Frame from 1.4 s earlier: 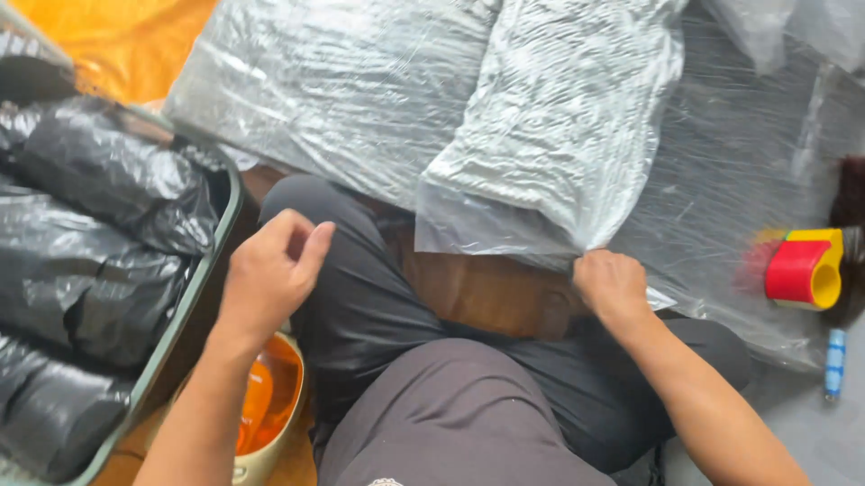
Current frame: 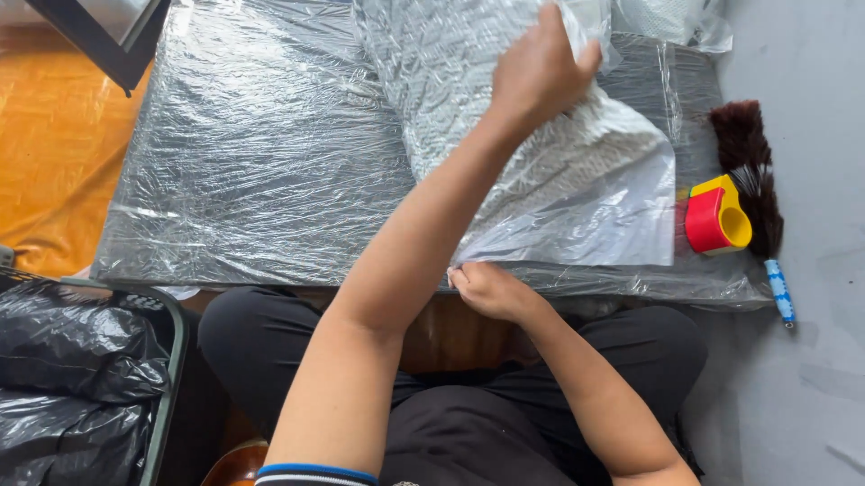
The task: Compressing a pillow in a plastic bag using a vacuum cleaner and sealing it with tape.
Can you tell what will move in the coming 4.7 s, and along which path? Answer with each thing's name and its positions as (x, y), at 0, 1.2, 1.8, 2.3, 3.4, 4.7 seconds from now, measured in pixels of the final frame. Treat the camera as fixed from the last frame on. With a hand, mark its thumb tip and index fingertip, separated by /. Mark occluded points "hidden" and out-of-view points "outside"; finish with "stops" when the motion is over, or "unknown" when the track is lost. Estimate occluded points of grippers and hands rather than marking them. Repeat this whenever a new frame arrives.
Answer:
white quilted pillow in a clear plastic bag: (520, 115) (474, 144) (427, 102) (443, 140) (455, 156) (475, 168)
left hand: (585, 55)/(553, 50) (431, 140)/(401, 160) (514, 57)/(514, 53) (525, 148)/(525, 138) (520, 288)/(513, 288) (495, 282)/(501, 288)
right hand: (456, 273)/(466, 295) (468, 299)/(481, 299) (520, 256)/(523, 276) (504, 280)/(507, 295) (513, 301)/(517, 296) (834, 460)/(841, 459)

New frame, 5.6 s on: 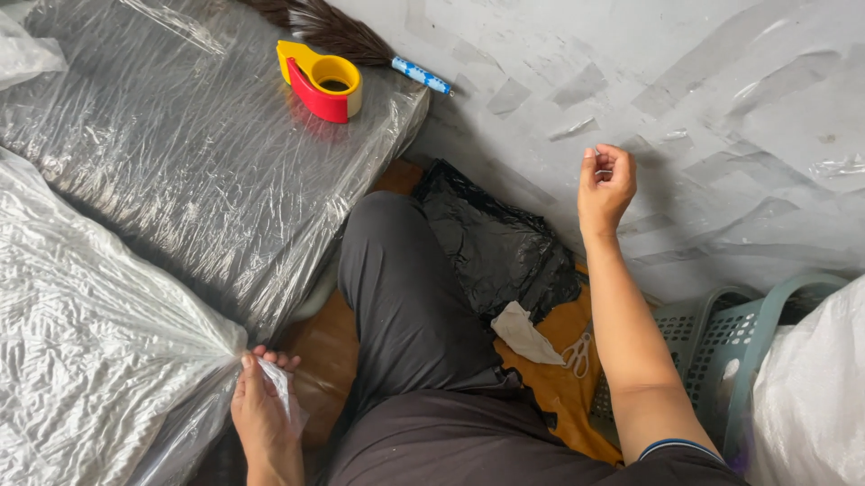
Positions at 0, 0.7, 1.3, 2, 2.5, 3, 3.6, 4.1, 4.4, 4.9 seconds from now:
white quilted pillow in a clear plastic bag: (81, 344) (46, 323) (28, 328) (24, 331) (29, 333) (29, 335) (29, 342) (74, 360) (78, 371) (71, 378)
strip of clear tape: hidden hidden outside outside outside outside outside (260, 301) (258, 374) (253, 374)
left hand: (244, 359)/(261, 353) (250, 363)/(268, 354) (254, 361)/(274, 351) (256, 359)/(277, 349) (258, 358)/(278, 348) (262, 358)/(280, 346) (261, 361)/(278, 350) (253, 357)/(268, 338) (248, 362)/(263, 346) (231, 374)/(253, 369)
right hand: (589, 155)/(596, 151) (480, 100)/(484, 90) (418, 30)/(426, 32) outside outside outside outside (268, 282)/(261, 269) (264, 354)/(260, 343) (253, 355)/(257, 344)

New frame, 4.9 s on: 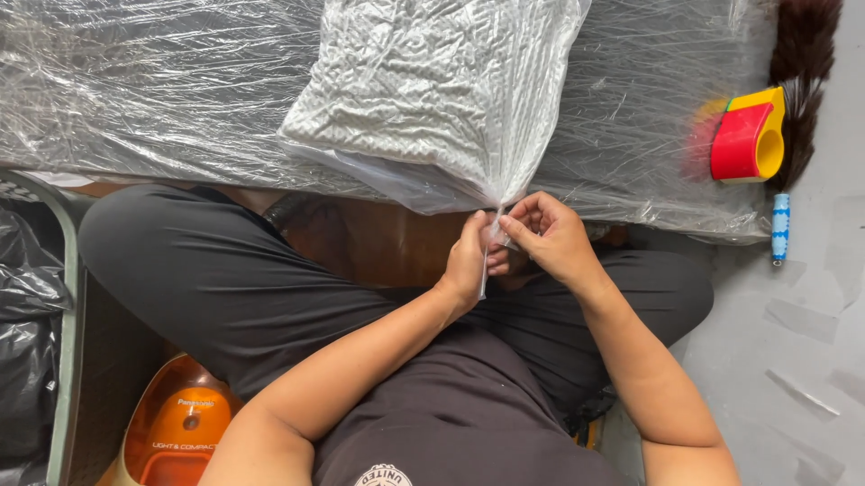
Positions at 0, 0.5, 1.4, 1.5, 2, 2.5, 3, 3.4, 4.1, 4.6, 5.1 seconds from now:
white quilted pillow in a clear plastic bag: (446, 61) (442, 66) (438, 77) (438, 78) (438, 75) (432, 74) (432, 74) (441, 63) (445, 44) (441, 60) (445, 60)
strip of clear tape: (500, 232) (498, 231) (495, 229) (495, 229) (482, 229) (469, 229) (455, 232) (454, 226) (471, 233) (485, 238) (496, 239)
left hand: (482, 207)/(493, 226) (489, 210)/(496, 229) (487, 219)/(491, 236) (486, 220)/(491, 239) (487, 217)/(493, 251) (482, 220)/(488, 245) (479, 225)/(478, 238) (484, 230)/(477, 233) (483, 247)/(484, 226) (490, 239)/(483, 238) (493, 244)/(485, 236)
right hand: (507, 220)/(514, 218) (501, 218)/(510, 218) (505, 229)/(502, 224) (498, 229)/(496, 224) (476, 223)/(471, 223) (467, 222)/(458, 216) (495, 236)/(496, 243) (485, 238)/(470, 232) (468, 236)/(448, 227) (491, 246)/(504, 249) (513, 253)/(507, 246)

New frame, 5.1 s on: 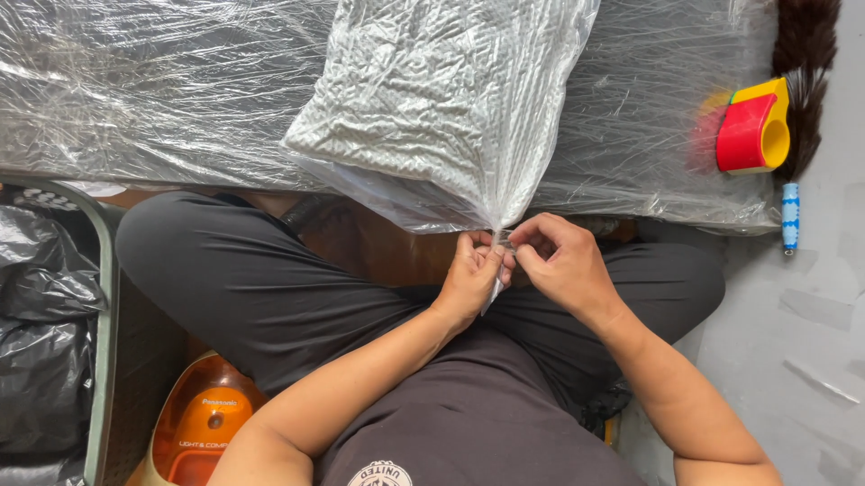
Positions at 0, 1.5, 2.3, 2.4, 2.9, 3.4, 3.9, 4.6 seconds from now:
white quilted pillow in a clear plastic bag: (449, 70) (453, 92) (452, 86) (449, 86) (451, 85) (449, 87) (456, 86) (461, 71)
left hand: (498, 245)/(490, 238) (497, 245)/(495, 246) (499, 249)/(495, 255) (500, 247)/(495, 257) (484, 241)/(482, 243) (506, 243)/(503, 238) (501, 250)/(511, 230) (508, 255)/(508, 246)
right hand: (518, 252)/(513, 246) (487, 240)/(484, 238) (499, 236)/(508, 225) (499, 236)/(507, 225) (496, 243)/(507, 222) (495, 257)/(508, 249) (499, 255)/(513, 245) (515, 242)/(509, 246)

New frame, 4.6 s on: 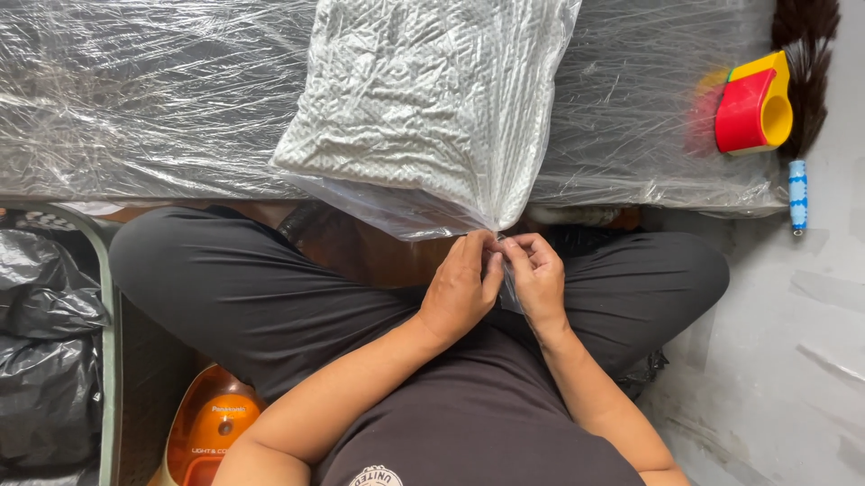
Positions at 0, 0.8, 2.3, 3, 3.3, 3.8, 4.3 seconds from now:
white quilted pillow in a clear plastic bag: (432, 74) (434, 70) (452, 32) (456, 4) outside (477, 4) outside
left hand: (496, 257)/(495, 249) (494, 255)/(492, 256) (495, 255)/(493, 256) (423, 249)/(423, 220) (422, 249)/(449, 216) (389, 201)/(421, 167) (420, 158)/(451, 133)
right hand: (507, 241)/(503, 245) (495, 241)/(494, 236) (508, 252)/(503, 232) (479, 226)/(467, 217) (468, 224)/(463, 211) (492, 206)/(488, 204) (546, 174)/(540, 166)

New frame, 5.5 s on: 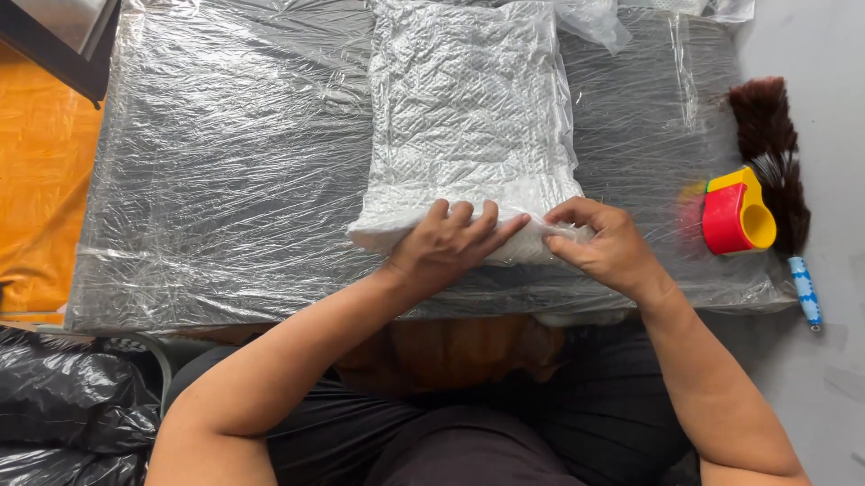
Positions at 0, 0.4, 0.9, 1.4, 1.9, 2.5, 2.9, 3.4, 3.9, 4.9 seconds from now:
white quilted pillow in a clear plastic bag: (470, 142) (475, 133) (474, 124) (476, 114) (473, 111) (478, 173) (478, 213) (476, 199) (472, 192) (480, 154)
left hand: (477, 228)/(519, 211) (472, 246)/(520, 200) (484, 226)/(493, 189) (490, 191)/(474, 145) (459, 205)/(468, 127) (469, 282)/(480, 206) (477, 323)/(472, 252) (484, 278)/(479, 232) (489, 232)/(471, 226) (475, 205)/(468, 148)
right hand: (548, 243)/(548, 224) (513, 266)/(515, 222) (498, 233)/(512, 180) (509, 201)/(503, 173) (511, 179)/(507, 161) (530, 262)/(519, 229) (531, 288)/(529, 263) (521, 324)/(522, 215) (533, 276)/(515, 206) (515, 233)/(519, 130)

